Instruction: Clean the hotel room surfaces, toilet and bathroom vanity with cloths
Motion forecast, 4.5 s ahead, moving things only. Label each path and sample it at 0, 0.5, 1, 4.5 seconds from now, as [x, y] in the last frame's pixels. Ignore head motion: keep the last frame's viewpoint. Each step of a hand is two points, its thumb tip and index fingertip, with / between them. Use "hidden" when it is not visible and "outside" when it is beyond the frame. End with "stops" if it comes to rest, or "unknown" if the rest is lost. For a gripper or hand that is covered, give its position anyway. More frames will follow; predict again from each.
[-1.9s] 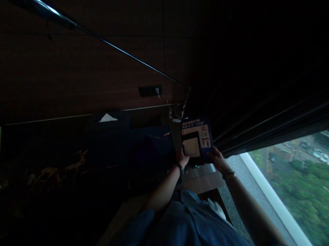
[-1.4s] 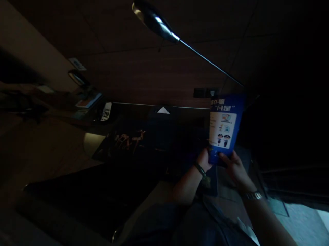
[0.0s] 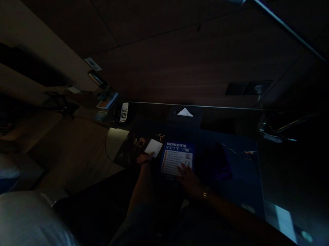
blue information sign: [177, 159] [173, 153] [181, 156] [181, 156]
black holder with white notepad: [153, 149] [160, 154] [169, 160] [175, 164]
purple cleaning cloth: [217, 163] [217, 163] [217, 163] [291, 220]
right hand: [182, 187]/[176, 176] [176, 178]/[171, 167] [184, 161]/[180, 153] outside/[276, 234]

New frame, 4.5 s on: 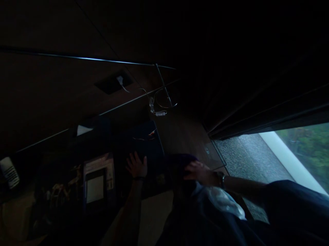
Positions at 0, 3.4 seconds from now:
purple cleaning cloth: [182, 167] [183, 149]
left hand: [144, 156]/[135, 152] [104, 196]/[101, 189]
right hand: [191, 181]/[183, 181] [162, 158]/[162, 153]

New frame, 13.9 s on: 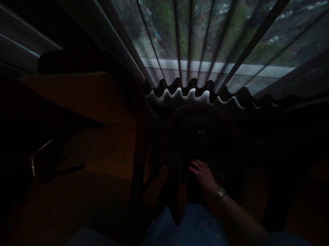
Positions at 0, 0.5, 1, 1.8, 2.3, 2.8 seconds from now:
purple cleaning cloth: [189, 164] [212, 108] [177, 134] hidden hidden hidden
small white matchbox: hidden [183, 130] [184, 132] [187, 135] [195, 140] [202, 124]
right hand: [198, 170]/[189, 163] [213, 118]/[211, 109] [181, 147]/[175, 141] [205, 148]/[202, 145] [199, 141]/[200, 136] [199, 127]/[199, 123]

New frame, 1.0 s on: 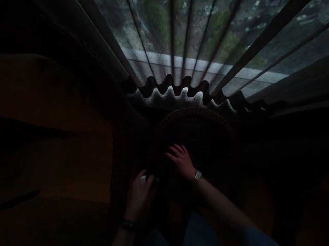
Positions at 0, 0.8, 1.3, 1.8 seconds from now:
small white matchbox: [180, 146] [182, 149] [196, 161] [203, 137]
right hand: [175, 161]/[168, 154] [206, 168]/[202, 163] [202, 164]/[203, 156] [199, 142]/[199, 136]

